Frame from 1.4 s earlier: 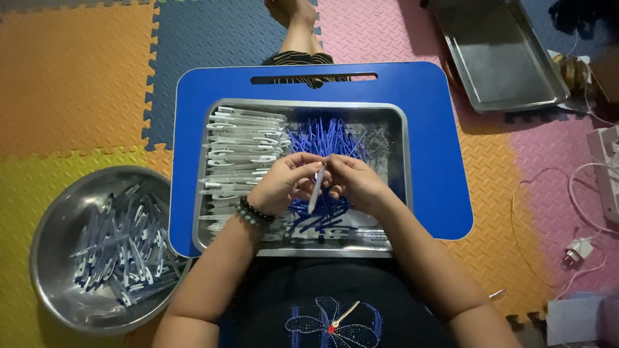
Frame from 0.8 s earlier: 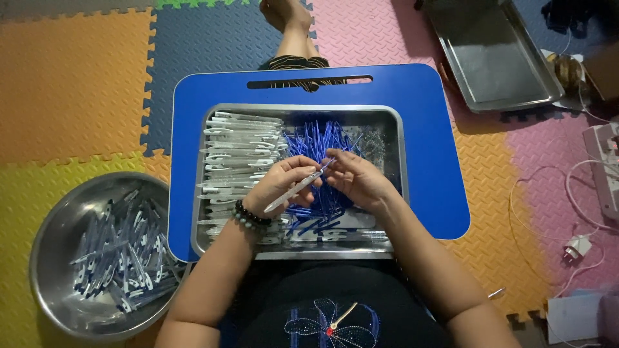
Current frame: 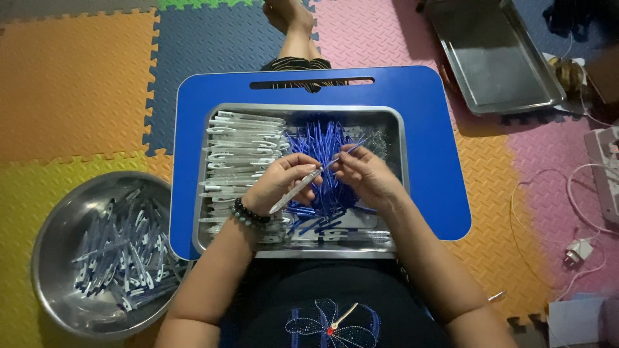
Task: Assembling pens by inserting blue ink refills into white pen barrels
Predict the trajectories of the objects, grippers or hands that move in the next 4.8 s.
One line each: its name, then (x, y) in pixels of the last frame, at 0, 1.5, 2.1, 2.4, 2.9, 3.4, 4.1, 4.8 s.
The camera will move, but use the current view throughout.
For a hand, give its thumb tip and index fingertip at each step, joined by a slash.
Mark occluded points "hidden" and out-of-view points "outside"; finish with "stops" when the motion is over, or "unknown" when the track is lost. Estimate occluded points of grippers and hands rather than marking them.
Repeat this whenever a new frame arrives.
clear pen barrel with white clip: hidden hidden (325, 230) (331, 208) (319, 192) (318, 194) (319, 198) (321, 209)
thin blue ink refill: (344, 155) (399, 138) (386, 151) (373, 158) (354, 169) (345, 181) (339, 199) hidden
left hand: (310, 165)/(315, 164) (329, 233)/(326, 234) (312, 236)/(315, 231) (309, 202)/(312, 189) (302, 163)/(308, 155) (305, 167)/(309, 158) (313, 171)/(310, 160) (325, 190)/(321, 161)
right hand: (343, 153)/(345, 147) (384, 143)/(386, 138) (364, 159)/(372, 153) (344, 174)/(350, 167) (326, 183)/(332, 174) (322, 191)/(326, 183) (317, 191)/(316, 184) (328, 180)/(329, 183)

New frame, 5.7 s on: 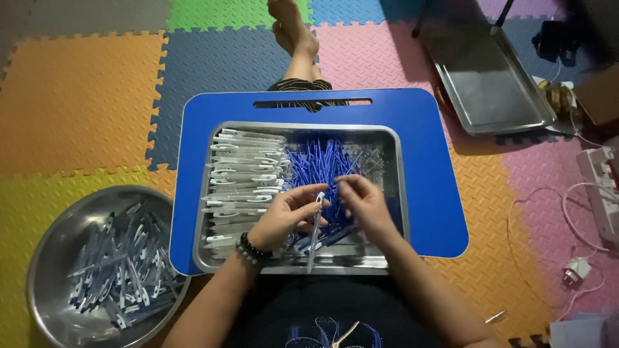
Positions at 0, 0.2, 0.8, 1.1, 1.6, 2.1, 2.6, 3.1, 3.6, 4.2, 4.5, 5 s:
clear pen barrel with white clip: (315, 232) (310, 233) (298, 224) (295, 221) (288, 213) (288, 215) (287, 211) (291, 213) (304, 192) (291, 183) (309, 190) (191, 192)
clear pen barrel with white clip: hidden hidden hidden hidden hidden hidden hidden hidden (331, 235) (324, 222) (320, 233) (314, 229)
left hand: (318, 204)/(324, 184) (318, 204)/(324, 192) (317, 201)/(319, 196) (314, 198)/(317, 194) (310, 195)/(312, 193) (311, 195)/(314, 193) (308, 196)/(311, 193) (309, 201)/(313, 195) (316, 187)/(318, 177) (294, 175)/(299, 165) (311, 185)/(311, 174) (169, 174)/(172, 161)
right hand: (341, 185)/(338, 181) (336, 189)/(323, 194) (340, 187)/(332, 192) (350, 176)/(340, 178) (349, 179)/(338, 185) (345, 183)/(332, 179) (345, 182)/(333, 186) (328, 200)/(321, 199) (378, 159)/(376, 152) (341, 232)/(341, 225) (321, 207)/(323, 202) (336, 239)/(341, 235)

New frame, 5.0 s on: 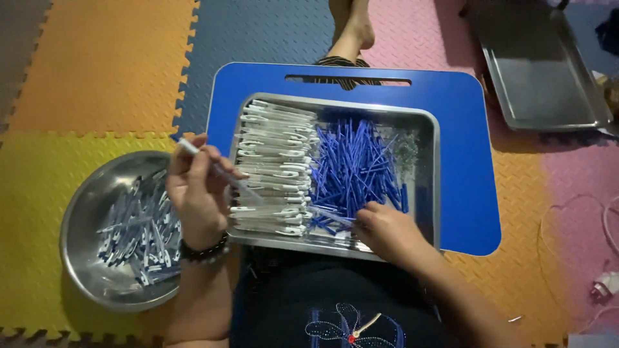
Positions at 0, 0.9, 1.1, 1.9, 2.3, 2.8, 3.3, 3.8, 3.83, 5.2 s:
thin blue ink refill: hidden (404, 154) (396, 163) (388, 179) (387, 181) (400, 183) (410, 166) (440, 158) (441, 158) (457, 160)
clear pen barrel with white clip: (337, 217) (344, 189) (349, 188) (352, 191) (355, 192) (351, 190) (357, 207) (350, 210) (350, 210) (327, 168)
left hand: (199, 150)/(201, 137) (346, 168)/(346, 153) (348, 179)/(348, 160) (350, 184)/(352, 162) (353, 186)/(353, 162) (354, 188)/(354, 166) (357, 201)/(362, 180) (351, 202)/(359, 171) (351, 201)/(358, 170) (332, 172)/(342, 153)
right hand: (357, 230)/(363, 226) (392, 154)/(385, 164) (373, 168)/(376, 165) (358, 184)/(363, 177) (353, 183)/(364, 179) (365, 175)/(369, 167) (373, 166)/(371, 171) (419, 143)/(413, 158) (407, 149)/(402, 160) (421, 143)/(417, 146)

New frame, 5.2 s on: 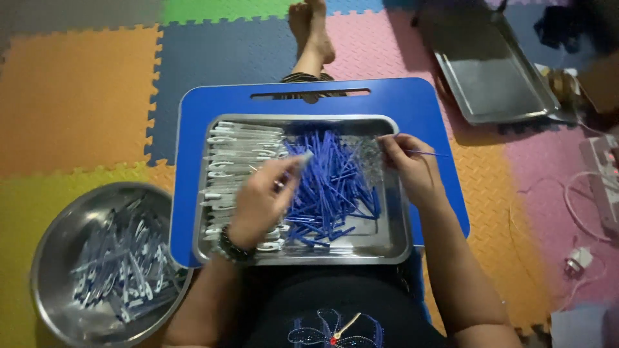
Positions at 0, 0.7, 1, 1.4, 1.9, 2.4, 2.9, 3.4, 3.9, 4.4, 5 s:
thin blue ink refill: (418, 152) (383, 120) (387, 145) (393, 180) (398, 184) (397, 188) (402, 188) (426, 186) (395, 184) (386, 154) (373, 111)
bunch of clear pen barrels: hidden hidden hidden (120, 271) (131, 263) (130, 265) (71, 260) (180, 219) (347, 227) (337, 223) (338, 229)
left hand: (299, 178)/(305, 158) (133, 205)/(132, 190) (44, 285)/(40, 278) (121, 259)/(102, 267) (148, 291)/(149, 252) (141, 275)/(148, 258) (80, 256)/(85, 258) (207, 220)/(199, 210) (337, 252)/(342, 207) (297, 233)/(304, 221) (325, 180)/(327, 173)
right hand: (382, 139)/(381, 143) (375, 126)/(372, 129) (341, 169)/(342, 173) (370, 171)/(368, 178) (375, 165)/(371, 173) (371, 168)/(367, 176) (380, 171)/(373, 173) (400, 163)/(379, 173) (368, 177)/(367, 182) (363, 198)/(360, 197) (368, 131)/(355, 146)

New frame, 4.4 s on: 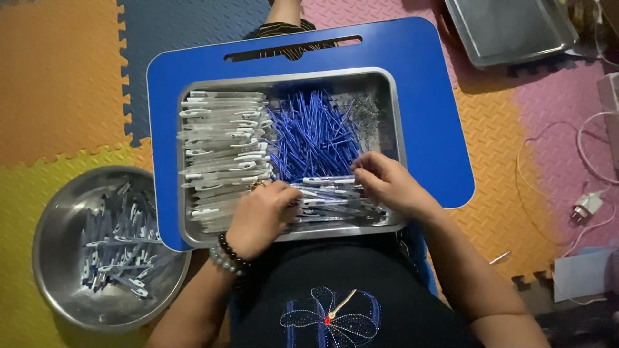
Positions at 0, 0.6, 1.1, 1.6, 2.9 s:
thin blue ink refill: (377, 124) (360, 79) (341, 116) (336, 134) (351, 124)
clear pen barrel with white clip: hidden (319, 171) (302, 148) (306, 152) (315, 170)
left hand: (292, 211)/(298, 199) (313, 156)/(316, 148) (292, 128)/(297, 116) (295, 130)/(300, 115) (315, 149)/(319, 140)
right hand: (357, 172)/(354, 171) (355, 100)/(344, 118) (314, 133)/(317, 124) (309, 147)/(312, 136) (319, 125)/(323, 133)

